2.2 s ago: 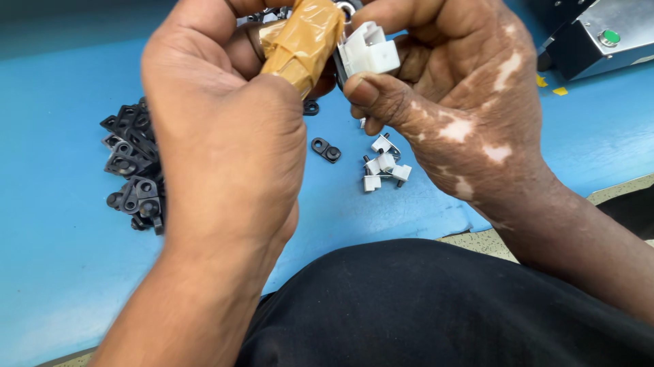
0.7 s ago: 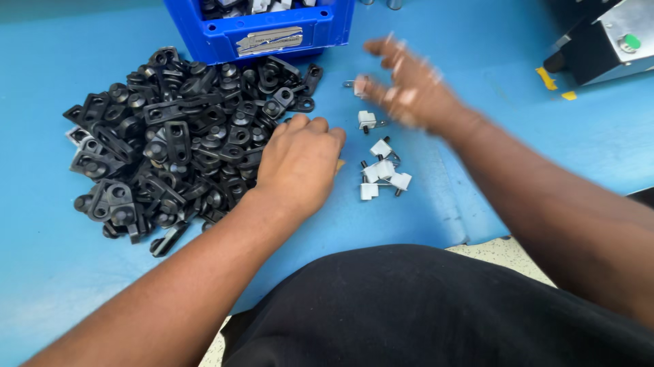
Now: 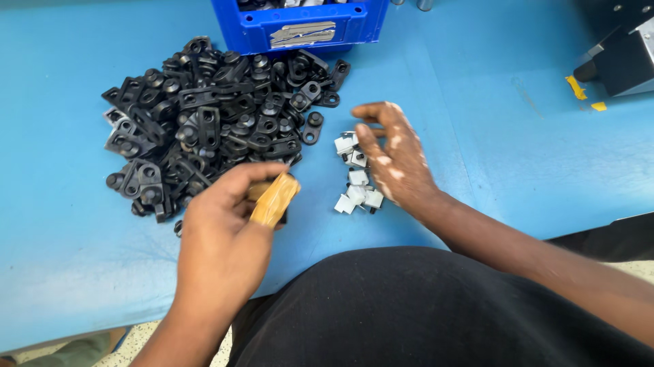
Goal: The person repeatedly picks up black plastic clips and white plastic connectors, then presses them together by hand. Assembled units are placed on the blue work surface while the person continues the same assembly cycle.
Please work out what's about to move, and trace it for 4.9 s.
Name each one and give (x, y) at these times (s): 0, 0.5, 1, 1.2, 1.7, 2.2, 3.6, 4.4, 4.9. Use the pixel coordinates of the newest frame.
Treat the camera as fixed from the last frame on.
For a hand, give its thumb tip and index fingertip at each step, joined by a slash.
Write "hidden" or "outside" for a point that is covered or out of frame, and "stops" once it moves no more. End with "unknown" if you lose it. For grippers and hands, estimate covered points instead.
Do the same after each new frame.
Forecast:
white plastic connector: (345, 144) (346, 135) (360, 114) (360, 114) (378, 136) (419, 63) (585, 124) (592, 50) (554, 35)
black plastic clip: (283, 212) (280, 207) (304, 140) (320, 132) (340, 130) (381, 84) (484, 144) (489, 82) (473, 64)
left hand: (275, 210)/(288, 172) (265, 214)/(275, 182) (275, 150)/(295, 131) (287, 126)/(317, 121) (304, 120)/(342, 127) (359, 137)/(366, 52) (495, 115)/(489, 75) (490, 22)/outside (462, 26)/outside
right hand: (356, 125)/(357, 117) (349, 146)/(347, 130) (358, 135)/(352, 80) (353, 143)/(355, 77) (387, 149)/(371, 113) (415, 97)/(408, 43) (500, 146)/(515, 111) (504, 53)/(523, 40) (490, 37)/(504, 28)

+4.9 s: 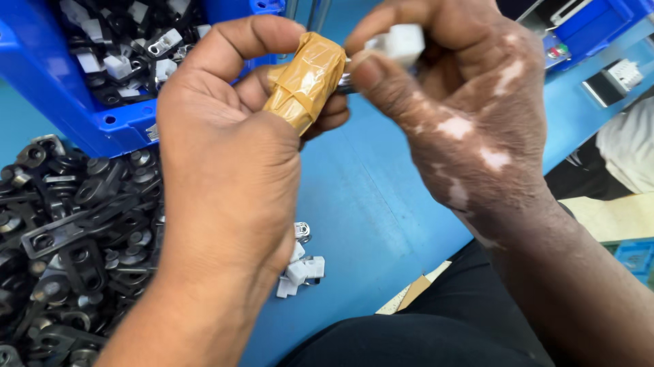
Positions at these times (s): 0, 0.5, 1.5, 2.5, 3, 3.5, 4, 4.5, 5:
white plastic connector: (400, 45) (410, 10) (369, 94) (331, 77) (283, 114) hidden hidden hidden hidden
black plastic clip: (345, 80) (348, 46) (335, 116) (299, 82) hidden hidden hidden hidden hidden
white plastic connector: hidden hidden hidden hidden hidden hidden (215, 172) (220, 177) (237, 138)
black plastic clip: hidden hidden hidden hidden hidden hidden (53, 176) (100, 156) (195, 153)
left hand: (327, 49)/(299, 25) outside (336, 68)/(306, 18) (261, 91)/(276, 35) (231, 137)/(228, 78) (32, 196)/(21, 160) (81, 199)/(75, 161) (84, 184)/(75, 149) (164, 190)/(165, 143)
right hand: (352, 54)/(363, 47) (367, 42)/(369, 32) (355, 120)/(377, 47) (321, 123)/(369, 74) (256, 171)/(281, 107) (251, 111)/(259, 82) (264, 194)/(260, 176) (222, 187)/(216, 159) (227, 168)/(211, 128)

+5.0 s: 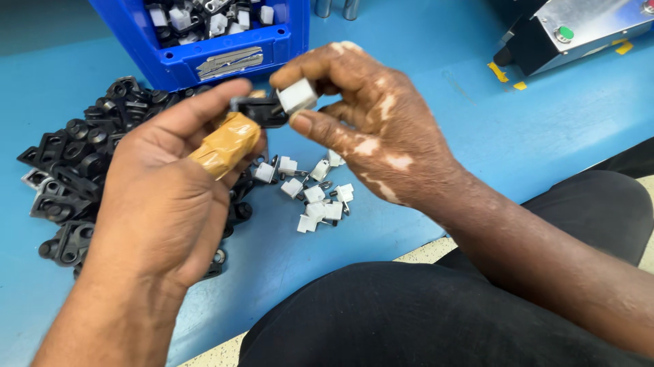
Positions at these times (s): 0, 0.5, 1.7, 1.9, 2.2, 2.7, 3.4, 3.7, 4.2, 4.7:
white plastic connector: (297, 97) (292, 100) (341, 68) (344, 45) (336, 52) (321, 64) (299, 88) (292, 117) (271, 66) hidden
black plastic clip: (261, 110) (250, 97) (315, 132) (291, 89) (287, 91) (280, 93) (273, 95) (291, 74) hidden hidden
left hand: (235, 139)/(237, 99) (243, 103)/(267, 99) (312, 65)/(291, 32) (263, 76)/(262, 56) (275, 110)/(267, 54) (248, 59)/outside (247, 126)/(237, 57) (270, 95)/(259, 56) (186, 174)/(169, 153) (139, 148)/(136, 133)
right hand: (288, 122)/(277, 86) (296, 119)/(293, 82) (323, 98)/(348, 8) (343, 75)/(370, 23) (327, 65)/(348, 32) (295, 85)/(304, 50) (290, 131)/(323, 89) (273, 148)/(313, 104) (302, 112)/(306, 83) (289, 168)/(291, 151)

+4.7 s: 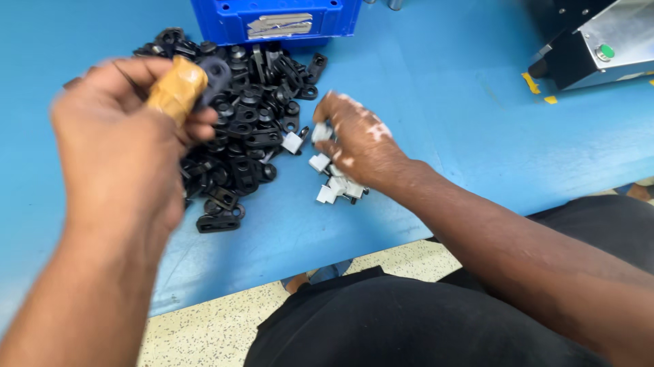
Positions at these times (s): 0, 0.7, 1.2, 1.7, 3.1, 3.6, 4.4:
white plastic connector: (321, 133) (384, 42) (401, 44) outside (483, 24) (457, 38) (424, 54)
black plastic clip: (211, 81) (344, 87) (337, 57) outside (415, 66) (420, 38) outside
left hand: (179, 94)/(177, 78) (301, 66)/(327, 60) (329, 65)/(358, 56) (402, 44)/outside (384, 37)/(398, 16) (367, 16)/outside (350, 93)/(362, 4)
right hand: (320, 142)/(324, 125) (371, 51)/(365, 10) (402, 57)/(414, 20) (448, 12)/outside (456, 19)/(470, 8) (443, 9)/(450, 13) (393, 82)/(436, 8)

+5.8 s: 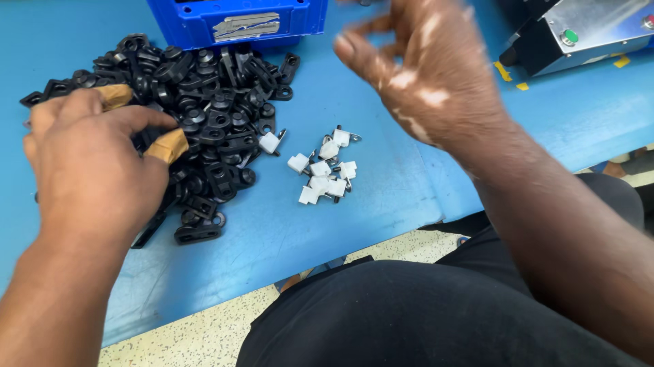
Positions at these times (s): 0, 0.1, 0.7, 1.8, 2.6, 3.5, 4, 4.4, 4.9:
white plastic connector: (341, 137) (341, 137) (319, 74) (312, 71) (344, 28) (348, 27) (381, 27) (409, 28) (380, 24)
black plastic clip: hidden hidden (263, 102) (273, 78) (324, 79) (343, 32) (346, 29) (348, 27) (350, 24)
left hand: (158, 150)/(153, 115) (171, 143)/(158, 107) (227, 86)/(238, 87) (254, 84)/(283, 75) (288, 78)/(286, 15) (283, 46)/(292, 7) (316, 21)/(322, 18) unknown
right hand: (356, 66)/(357, 31) (350, 119)/(339, 95) (319, 110)/(303, 63) (321, 90)/(335, 67) (353, 66)/(368, 39) (397, 49)/(404, 25) (389, 34)/(400, 25) (383, 42)/(399, 13) (363, 70)/(399, 1)

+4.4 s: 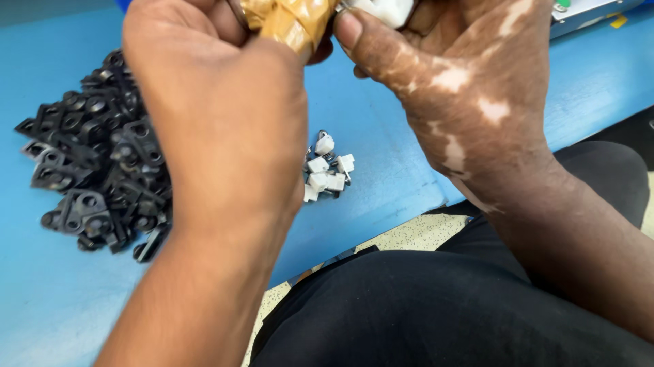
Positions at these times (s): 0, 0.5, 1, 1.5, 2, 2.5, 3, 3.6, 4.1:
white plastic connector: (386, 10) (358, 9) (355, 26) hidden hidden hidden hidden hidden hidden
black plastic clip: (324, 13) (327, 11) (337, 17) hidden hidden hidden hidden hidden hidden
white plastic connector: (324, 145) (324, 145) (324, 145) (324, 145) (319, 124) (320, 75) hidden hidden hidden
black plastic clip: hidden hidden hidden hidden (206, 115) (176, 75) (293, 76) (277, 49) (311, 46)
right hand: (358, 25)/outside (344, 56)/outside (329, 60)/outside (343, 79)/(349, 47) (322, 124)/(318, 119) (324, 72)/(313, 38) (330, 67)/(326, 22) (337, 51)/(339, 32) (342, 44)/(360, 27)

